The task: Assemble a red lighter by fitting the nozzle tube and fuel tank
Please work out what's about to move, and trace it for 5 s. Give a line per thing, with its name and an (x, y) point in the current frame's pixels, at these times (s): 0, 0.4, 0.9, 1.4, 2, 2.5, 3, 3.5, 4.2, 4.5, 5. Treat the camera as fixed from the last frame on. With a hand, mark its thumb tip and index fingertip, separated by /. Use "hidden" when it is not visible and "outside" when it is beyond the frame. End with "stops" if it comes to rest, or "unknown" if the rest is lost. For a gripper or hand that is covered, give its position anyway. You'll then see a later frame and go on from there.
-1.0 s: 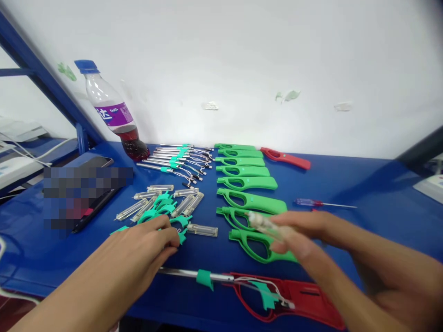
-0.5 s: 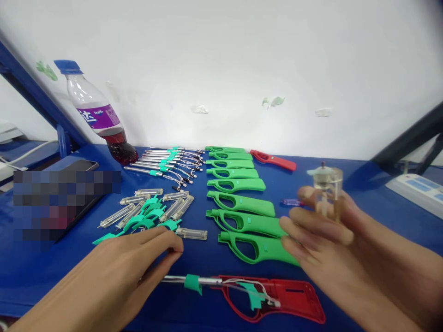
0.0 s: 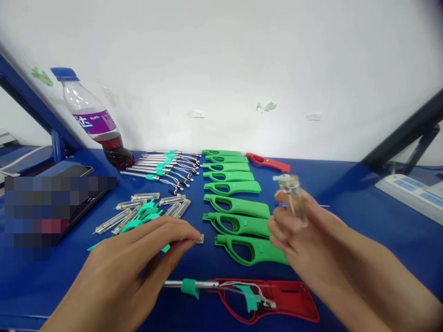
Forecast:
clear plastic fuel tank: (293, 200) (261, 218) (242, 227) (237, 229) (244, 215) (245, 212) (232, 214) (216, 225) (211, 231) (209, 234) (206, 240)
tiny translucent connector tube: hidden hidden (207, 239) hidden hidden hidden hidden (192, 216) (188, 217) (185, 222) (182, 229)
left hand: (191, 244)/(196, 240) (191, 232)/(213, 237) (196, 240)/(217, 239) (186, 245)/(206, 244) (180, 210)/(183, 224) (197, 210)/(202, 215) (194, 213)/(191, 218) (191, 213)/(195, 218) (177, 220)/(157, 247) (172, 226)/(141, 268) (172, 234)/(141, 282)
right hand: (297, 192)/(277, 205) (261, 213)/(247, 227) (243, 213)/(234, 235) (241, 219)/(225, 230) (249, 215)/(233, 209) (241, 206)/(232, 211) (231, 213)/(220, 202) (214, 224)/(202, 216) (209, 237)/(198, 221) (206, 239)/(197, 222) (204, 247)/(192, 231)

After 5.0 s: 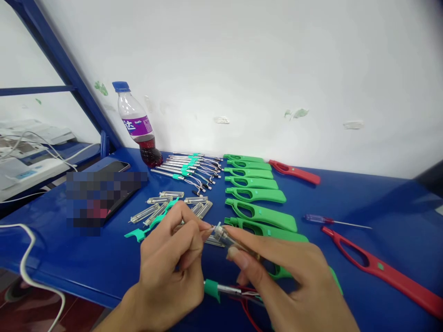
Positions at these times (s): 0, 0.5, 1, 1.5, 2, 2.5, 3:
clear plastic fuel tank: (233, 243) (339, 222) (343, 228) (330, 244) (326, 296) (323, 292) (320, 295)
tiny translucent connector tube: (212, 229) (301, 203) (301, 207) (289, 229) (285, 283) (286, 285) (286, 294)
left hand: (202, 232)/(178, 272) (272, 269)/(255, 250) (280, 319)/(283, 308) (274, 295)/(286, 298) (264, 280)/(281, 278) (265, 279)/(283, 284) (262, 285)/(283, 288)
right hand: (232, 249)/(220, 232) (325, 222)/(315, 198) (332, 230)/(319, 216) (320, 249)/(308, 240) (340, 311)/(308, 283) (329, 305)/(305, 277) (328, 301)/(297, 281)

